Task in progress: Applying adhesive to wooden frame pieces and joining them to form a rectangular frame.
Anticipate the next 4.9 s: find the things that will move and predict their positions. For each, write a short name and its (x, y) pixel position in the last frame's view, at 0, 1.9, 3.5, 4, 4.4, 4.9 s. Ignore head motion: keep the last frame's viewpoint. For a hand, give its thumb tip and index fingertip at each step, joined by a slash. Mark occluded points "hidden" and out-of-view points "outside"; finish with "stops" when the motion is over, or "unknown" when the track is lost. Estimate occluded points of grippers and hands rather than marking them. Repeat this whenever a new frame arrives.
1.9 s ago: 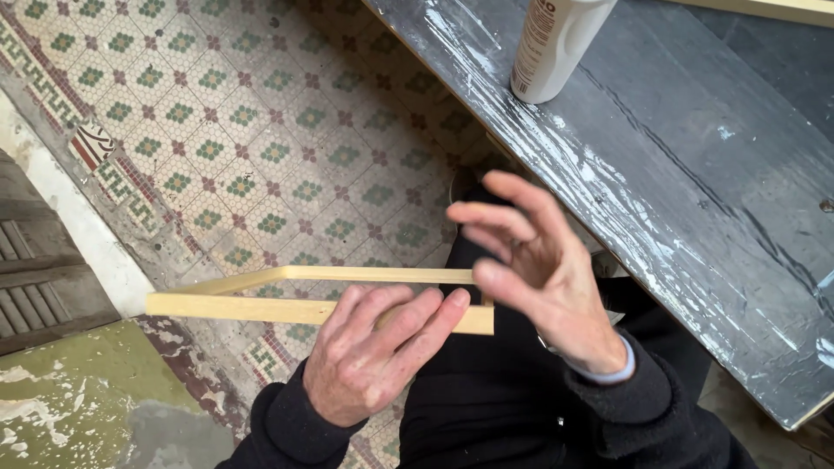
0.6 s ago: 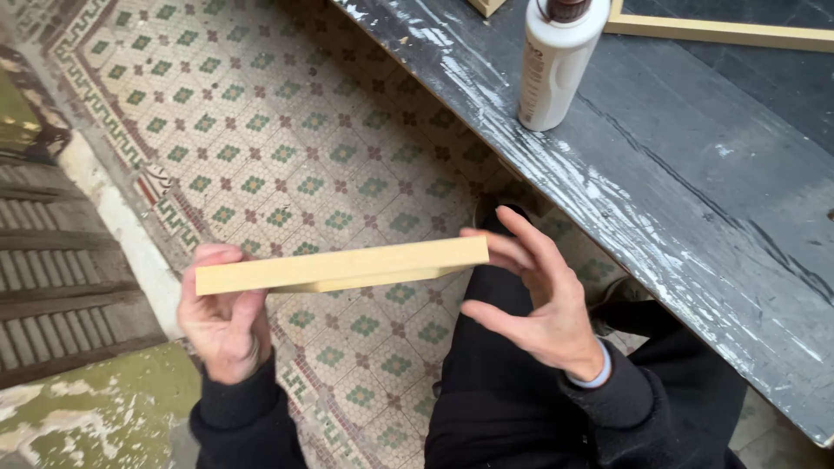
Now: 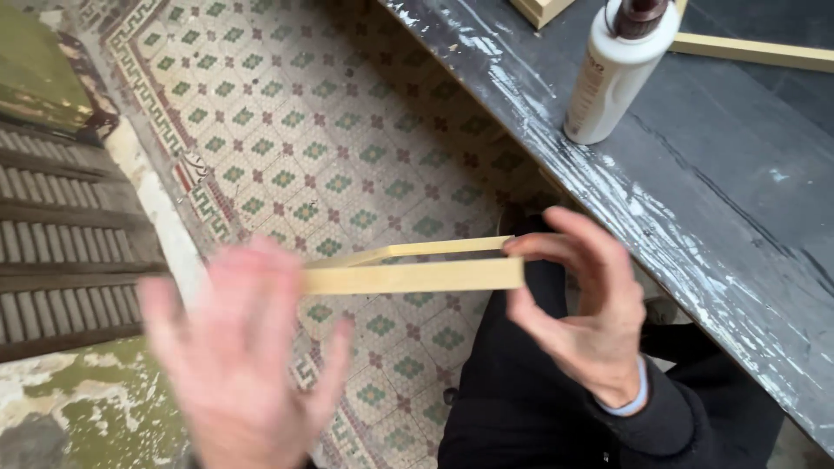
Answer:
light wooden rectangular frame: (397, 271) (514, 345) (564, 358) (565, 357) (555, 356) (430, 344)
white glue bottle with brown nozzle: (618, 72) hidden hidden hidden hidden (679, 54)
left hand: (331, 317)/(275, 241) (600, 354)/(607, 310) (688, 421)/(706, 368) (684, 421)/(704, 365) (672, 415)/(685, 363) (528, 381)/(524, 338)
right hand: (515, 282)/(569, 207) outside unknown

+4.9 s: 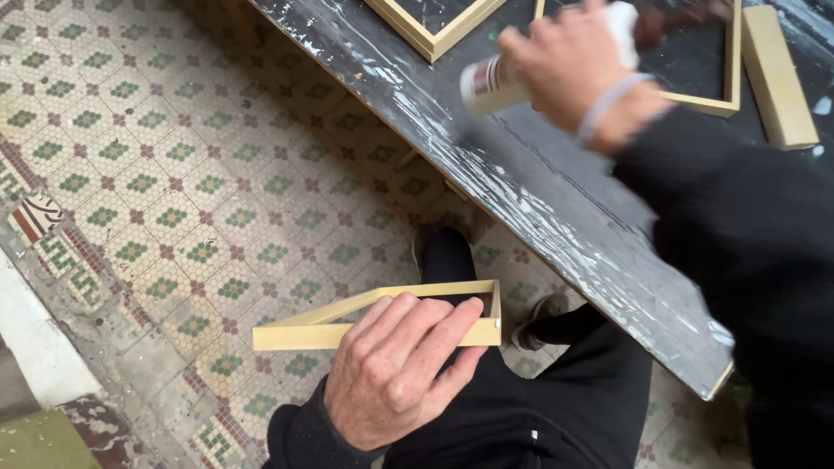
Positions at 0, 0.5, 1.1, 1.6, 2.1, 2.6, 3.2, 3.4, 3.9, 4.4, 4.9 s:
light wooden rectangular frame: (380, 323) (412, 302) (550, 296) (613, 299) (605, 289) stops
white glue bottle with brown nozzle: (567, 55) (551, 35) (512, 36) stops
left hand: (477, 344)/(472, 301) (458, 323)/(459, 278) (579, 341)/(613, 291) (639, 353)/(691, 306) (650, 343)/(701, 291) (650, 344)/(700, 291) (654, 340)/(705, 288) (653, 341)/(702, 289) (650, 344)/(700, 294) (642, 342)/(695, 290) (641, 340)/(693, 288)
right hand: (532, 96)/(525, 50) (543, 96)/(513, 78) (656, 376)/(628, 317) (740, 439)/(731, 384) (662, 448)/(692, 328) (652, 440)/(685, 325) (669, 444)/(678, 338) (681, 450)/(677, 343) (734, 457)/(777, 349) outside/(784, 383) outside/(792, 393)

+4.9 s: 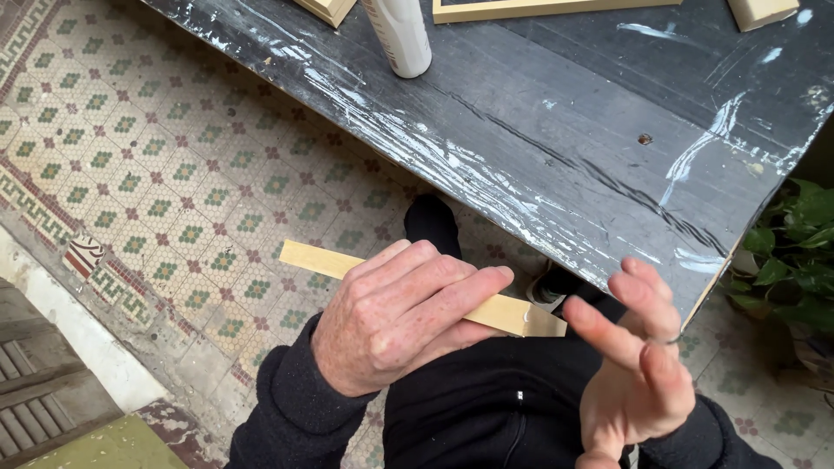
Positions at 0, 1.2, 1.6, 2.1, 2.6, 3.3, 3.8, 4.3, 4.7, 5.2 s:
light wooden rectangular frame: (417, 290) (286, 332) (240, 270) (223, 259) (234, 252) (270, 263) (286, 296) (302, 275) (264, 300) (258, 251)
left hand: (490, 328)/(502, 266) (303, 367)/(291, 341) (426, 322)/(401, 317) (432, 316)/(409, 310) (438, 321)/(421, 320) (411, 319)/(383, 317) (377, 368)/(356, 339) (348, 359)/(331, 320) (200, 271)/(213, 238) (151, 186)/(177, 152)
right hand: outside/(650, 354) (523, 416)/(464, 272) outside/(527, 331) outside/(520, 384) outside/(535, 343) (510, 457)/(537, 308) (358, 338)/(366, 191) (404, 409)/(386, 333) (471, 305)/(462, 255) (465, 286)/(457, 255)

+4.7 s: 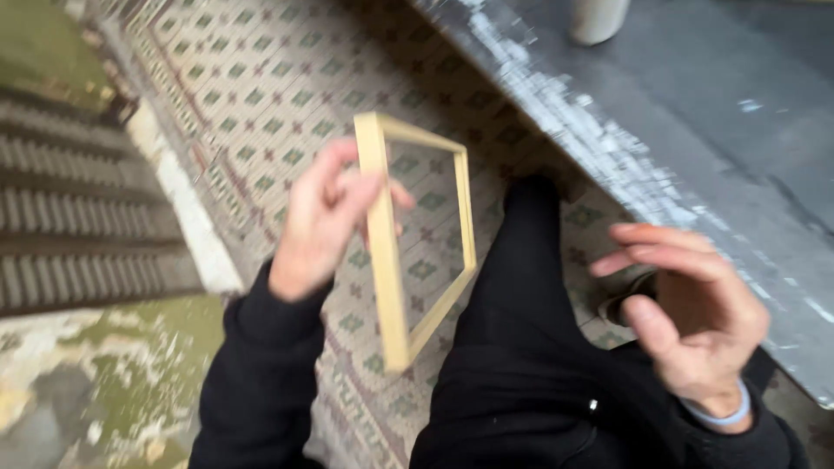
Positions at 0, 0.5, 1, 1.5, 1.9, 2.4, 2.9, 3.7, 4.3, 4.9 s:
light wooden rectangular frame: (413, 228) (420, 183) (448, 192) (482, 197) (463, 229) (425, 278) (421, 276) (431, 278) (450, 282) (450, 284)
left hand: (376, 182)/(386, 158) (366, 92)/(383, 70) (386, 102)/(401, 81) (388, 134)/(411, 105) (376, 277)/(363, 263) (508, 309)/(502, 236) (534, 312)/(525, 241) (537, 325)/(537, 251) (529, 329)/(525, 250) (532, 331)/(529, 254)
right hand: (632, 300)/(641, 248) (619, 281)/(624, 248) (486, 316)/(546, 224) (549, 275)/(672, 224) (537, 295)/(650, 234) (535, 336)/(651, 250) (563, 423)/(665, 352) (653, 454)/(690, 376) (652, 440)/(689, 339) (637, 447)/(657, 352)

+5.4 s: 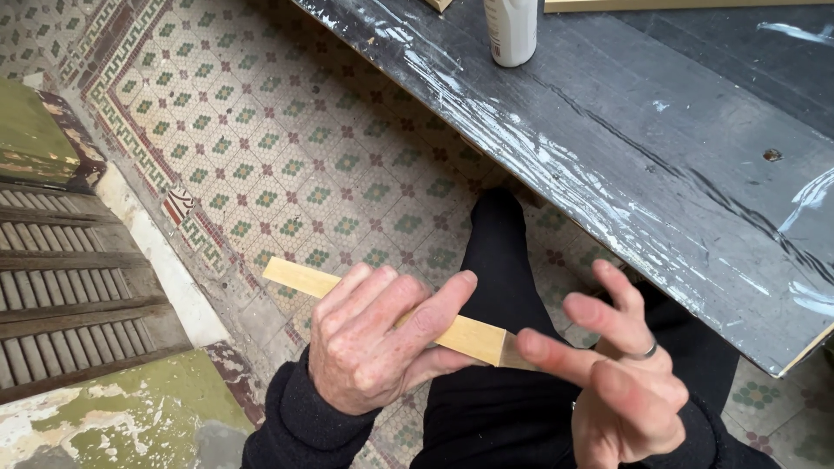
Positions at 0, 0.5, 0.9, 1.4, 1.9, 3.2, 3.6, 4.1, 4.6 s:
light wooden rectangular frame: (395, 313) (394, 318) (400, 318) (388, 312) (429, 308) (432, 305) (321, 214) (338, 280) (371, 257)
left hand: (479, 354)/(466, 277) (480, 359)/(467, 280) (484, 357)/(474, 284) (487, 348)/(479, 283) (336, 287)/(329, 238) (434, 313)/(452, 267) (342, 265)/(338, 246) (495, 308)/(479, 303) (508, 302)/(485, 301)
right hand: outside/(604, 358) outside/(592, 344) (592, 423)/(626, 342) (528, 324)/(575, 212) (633, 317)/(639, 221) (497, 357)/(572, 243) (582, 377)/(568, 233) (543, 430)/(589, 328) (577, 451)/(585, 318)

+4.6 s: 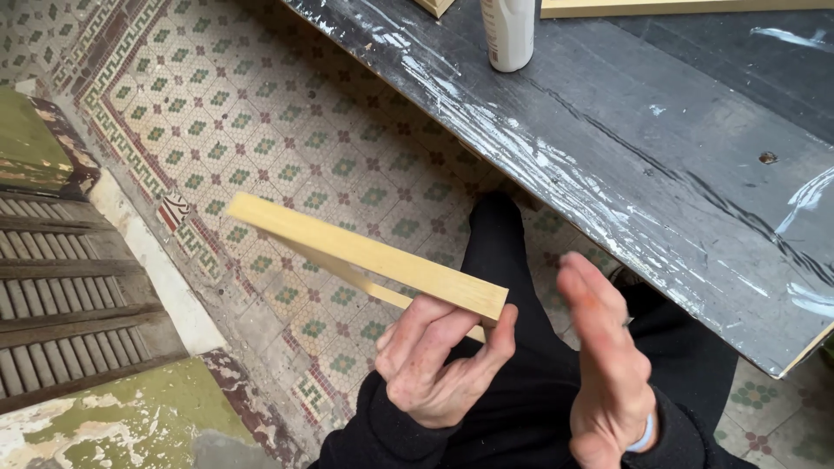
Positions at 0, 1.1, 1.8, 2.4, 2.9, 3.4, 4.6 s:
light wooden rectangular frame: (367, 263) (386, 259) (391, 256) (392, 260) (431, 273) (357, 259) (292, 285)
left hand: (507, 303)/(484, 303) (528, 310)/(505, 306) (533, 311)/(510, 307) (532, 314)/(508, 311) (460, 282)/(437, 262) (326, 255)/(336, 199) (508, 300)/(501, 274)
right hand: (580, 450)/(584, 317) (557, 435)/(539, 289) (601, 453)/(614, 306) (613, 447)/(643, 334) (597, 385)/(634, 296) (602, 368)/(613, 303) (586, 458)/(582, 320)

